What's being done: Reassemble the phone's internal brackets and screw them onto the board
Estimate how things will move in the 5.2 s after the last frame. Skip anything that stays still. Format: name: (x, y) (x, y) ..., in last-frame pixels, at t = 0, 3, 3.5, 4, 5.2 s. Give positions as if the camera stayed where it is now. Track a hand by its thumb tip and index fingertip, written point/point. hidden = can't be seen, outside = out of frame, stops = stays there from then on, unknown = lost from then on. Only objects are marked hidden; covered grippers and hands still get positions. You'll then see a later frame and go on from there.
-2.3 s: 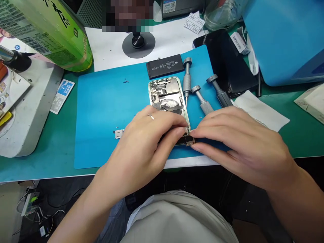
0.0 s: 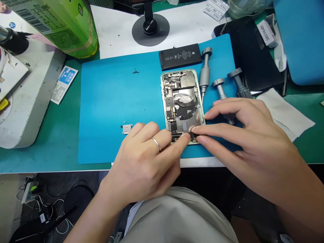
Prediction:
small black speaker module: (192, 138) hidden hidden (227, 123) (179, 132)
left hand: (177, 150)/(187, 135) (186, 149)/(200, 145) (179, 142)/(197, 136) (172, 138)/(182, 140) (169, 136)/(172, 129)

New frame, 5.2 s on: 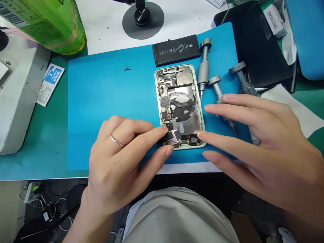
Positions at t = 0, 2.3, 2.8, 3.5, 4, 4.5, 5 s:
small black speaker module: (174, 136) (199, 146) (196, 140) (196, 141) (199, 141) stops
left hand: (163, 140)/(166, 132) (193, 146)/(187, 147) (190, 143)/(193, 141) (189, 142)/(199, 135) (192, 138)/(201, 135) (191, 140)/(195, 143) (185, 143)/(198, 135)
right hand: (205, 147)/(202, 135) (245, 125)/(235, 119) unknown

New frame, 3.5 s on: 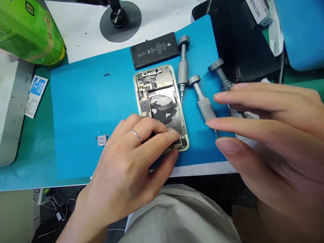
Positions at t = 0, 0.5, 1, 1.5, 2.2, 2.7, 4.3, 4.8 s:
small black speaker module: (177, 144) (179, 144) (182, 142) (177, 143) (175, 141) (179, 142) (179, 142) (169, 143)
left hand: (171, 146)/(180, 138) (172, 141)/(182, 138) (172, 144)/(176, 146) (164, 147)/(177, 138) (173, 179)/(174, 150) (178, 177)/(175, 146) (164, 164)/(176, 138) (147, 158)/(160, 137)
right hand: (219, 136)/(212, 127) (217, 136)/(209, 127) (217, 134)/(208, 126) (217, 131)/(210, 125) (220, 138)/(207, 122) (220, 134)/(208, 126) (194, 148)/(189, 136) (187, 158)/(173, 145)

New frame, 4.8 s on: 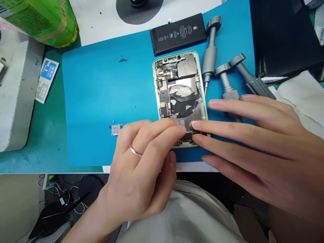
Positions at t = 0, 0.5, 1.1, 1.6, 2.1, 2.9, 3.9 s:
left hand: (165, 151)/(184, 130) (164, 149)/(181, 136) (168, 153)/(187, 139) (169, 152)/(185, 138) (170, 151)/(185, 138) (177, 153)/(194, 136) (177, 155)/(191, 139)
right hand: (209, 154)/(194, 140) (213, 146)/(199, 140) (203, 153)/(198, 146) (215, 145)/(197, 144) (209, 146)/(195, 141) (206, 144)/(200, 134) (207, 144)/(202, 134)

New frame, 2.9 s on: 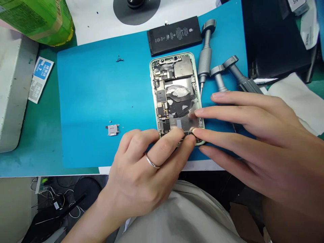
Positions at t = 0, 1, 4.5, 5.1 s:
light gray knurled screwdriver: (224, 90) (224, 90) outside hidden
left hand: (174, 152)/(190, 136) (174, 154)/(188, 139) (193, 164)/(196, 136) (198, 162)/(199, 136)
right hand: (202, 143)/(196, 133) (203, 143)/(198, 134) (320, 128)/(319, 110) (323, 133)/outside

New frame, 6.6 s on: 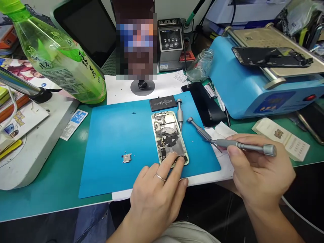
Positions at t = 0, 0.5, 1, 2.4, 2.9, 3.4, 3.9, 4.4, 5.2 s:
light gray knurled screwdriver: (238, 145) (246, 140) (254, 137) (248, 162) (158, 148) (158, 148) (229, 167) (247, 195) (248, 198)
dark gray fluted screwdriver: (204, 134) (204, 134) (215, 130) (231, 138) stops
left hand: (182, 175)/(183, 159) (182, 176)/(183, 160) (181, 176)/(183, 160) (181, 176)/(183, 159) (180, 174)/(178, 173) (181, 174)/(178, 173) (179, 176)/(180, 159) (195, 193)/(205, 182) (188, 177)/(194, 182)
right hand: (225, 146)/(238, 143) (232, 142)/(244, 136) (244, 137)/(254, 132) (223, 155)/(210, 147) (152, 149)/(148, 143) (153, 149)/(149, 144) (224, 163)/(218, 153) (250, 191)/(230, 181) (270, 203)/(239, 188)

